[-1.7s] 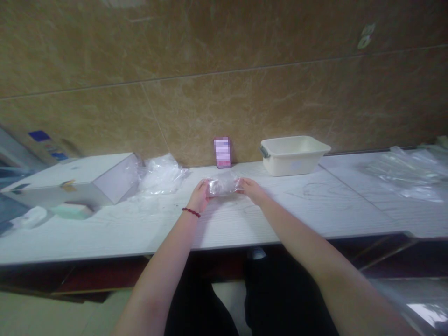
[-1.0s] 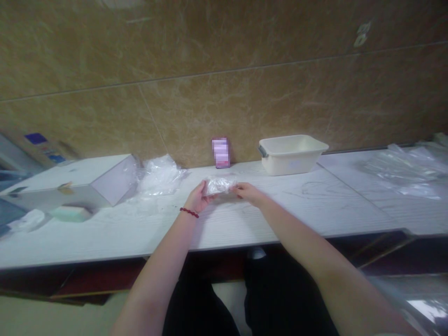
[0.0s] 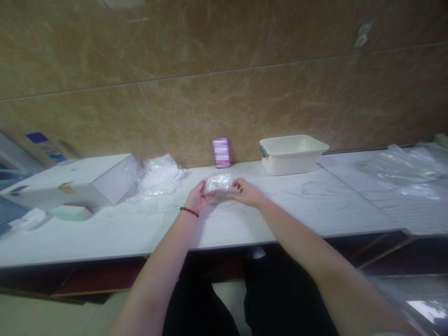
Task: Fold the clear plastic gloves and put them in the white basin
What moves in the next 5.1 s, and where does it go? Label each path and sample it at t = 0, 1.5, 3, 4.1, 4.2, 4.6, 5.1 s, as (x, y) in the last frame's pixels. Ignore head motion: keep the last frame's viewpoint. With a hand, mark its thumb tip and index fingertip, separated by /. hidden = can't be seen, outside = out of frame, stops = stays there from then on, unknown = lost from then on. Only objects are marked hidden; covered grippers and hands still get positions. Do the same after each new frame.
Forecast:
clear plastic glove: (221, 184) (221, 189) (229, 196) (226, 197) (226, 196) (217, 192) (220, 200)
left hand: (205, 181)/(210, 180) (211, 185)/(214, 186) (216, 189)/(215, 197) (216, 191)/(215, 197) (216, 190)/(216, 196) (211, 181)/(216, 186) (209, 182)/(211, 187)
right hand: (230, 195)/(232, 188) (232, 188)/(231, 187) (238, 188)/(242, 186) (233, 195)/(234, 184) (230, 190)/(229, 182) (219, 186)/(223, 190) (219, 190)/(221, 194)

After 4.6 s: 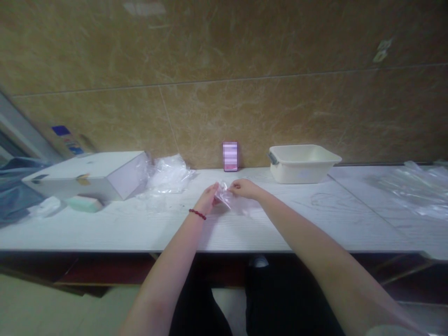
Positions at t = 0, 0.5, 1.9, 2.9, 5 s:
clear plastic glove: (226, 196) (228, 204) (237, 202) (235, 197) hidden
left hand: (221, 184)/(225, 189) (219, 185)/(220, 190) (232, 202)/(231, 188) (232, 202)/(230, 187) (229, 200)/(234, 193)
right hand: (228, 190)/(231, 193) (228, 194)/(229, 198) (237, 193)/(239, 197) (241, 189)/(238, 191) (298, 141)/(297, 143)

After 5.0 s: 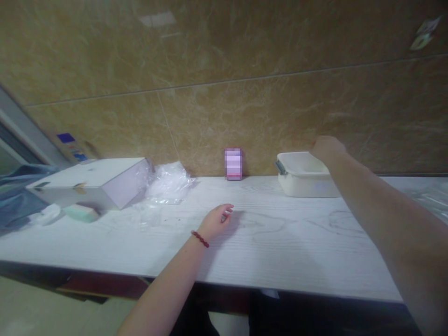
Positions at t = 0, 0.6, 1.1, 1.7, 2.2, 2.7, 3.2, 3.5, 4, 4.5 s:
clear plastic glove: (150, 213) (150, 213) (147, 214) (142, 215) (140, 215) (144, 216) (149, 215) stops
left hand: (230, 216)/(235, 208) (225, 213)/(230, 207) (160, 206)/(165, 202) (140, 209)/(147, 205) (140, 207)/(142, 206) (149, 219)/(158, 212) (148, 222)/(157, 217) (148, 222)/(155, 217) (154, 220)/(159, 219) (153, 213)/(157, 212)
right hand: (313, 148)/(311, 150) (232, 210)/(229, 202) (252, 212)/(250, 208) (253, 215)/(251, 210) (252, 215)/(249, 213) (252, 216)/(249, 214) (253, 192)/(246, 181) (251, 175)/(240, 164) (247, 170)/(239, 161) (251, 172)/(242, 163)

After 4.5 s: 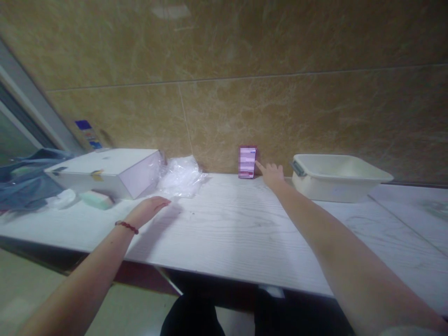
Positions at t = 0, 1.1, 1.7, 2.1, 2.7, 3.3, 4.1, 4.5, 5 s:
clear plastic glove: (165, 205) (156, 213) (158, 214) (154, 223) (157, 246) (205, 264) hidden hidden (274, 290)
left hand: (168, 205)/(171, 204) (171, 190)/(167, 191) (167, 199)/(166, 187) (162, 203)/(165, 191) (168, 196)/(169, 200) (192, 221)/(194, 216) (216, 221)/(223, 215) (233, 210)/(232, 208) (232, 197)/(234, 194)
right hand: (266, 171)/(258, 161) (171, 201)/(179, 194) (181, 187)/(180, 190) (193, 183)/(190, 190) (209, 177)/(205, 185) (236, 176)/(232, 186) (245, 184)/(244, 196) (248, 187)/(250, 181) (249, 205)/(248, 206)

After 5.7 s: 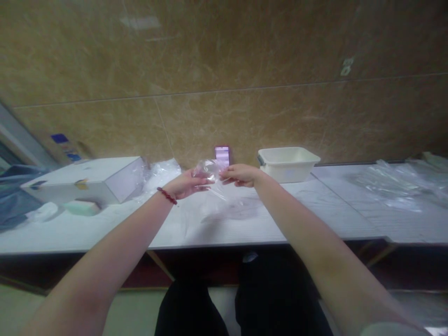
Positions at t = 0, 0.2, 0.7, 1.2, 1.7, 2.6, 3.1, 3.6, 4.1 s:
clear plastic glove: (213, 194) (216, 189) (219, 182) (217, 170) (220, 199) (219, 200) (217, 200) (218, 198) (222, 195)
left hand: (208, 183)/(211, 173) (204, 172)/(204, 163) (205, 163)/(203, 162) (204, 166)/(202, 165) (210, 216)/(213, 215) (237, 232)/(236, 216) (240, 240)/(239, 219) (239, 243)/(239, 219) (218, 202)/(224, 198)
right hand: (219, 173)/(220, 176) (223, 167)/(223, 168) (225, 160)/(226, 161) (231, 161)/(230, 159) (237, 210)/(233, 213) (223, 208)/(216, 203) (221, 206)/(214, 198) (229, 188)/(225, 181) (220, 215)/(223, 200)

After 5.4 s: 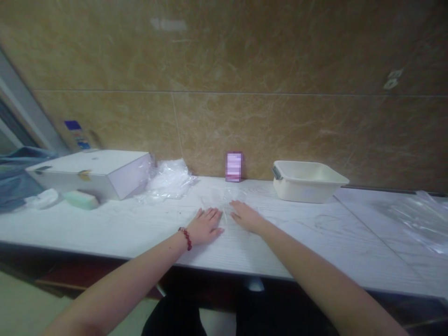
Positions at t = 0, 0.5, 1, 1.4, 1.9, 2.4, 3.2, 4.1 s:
clear plastic glove: (227, 211) (225, 215) (227, 214) (242, 215) (243, 213) (243, 216) (236, 212) (236, 213)
left hand: (222, 231)/(221, 213) (211, 243)/(209, 214) (210, 220)/(210, 207) (236, 211)/(237, 210) (235, 211)/(239, 210) (239, 214)/(240, 214) (241, 202)/(243, 204) (232, 212)/(233, 204)
right hand: (232, 214)/(230, 204) (245, 201)/(248, 191) (249, 230)/(246, 225) (257, 211)/(261, 214) unknown

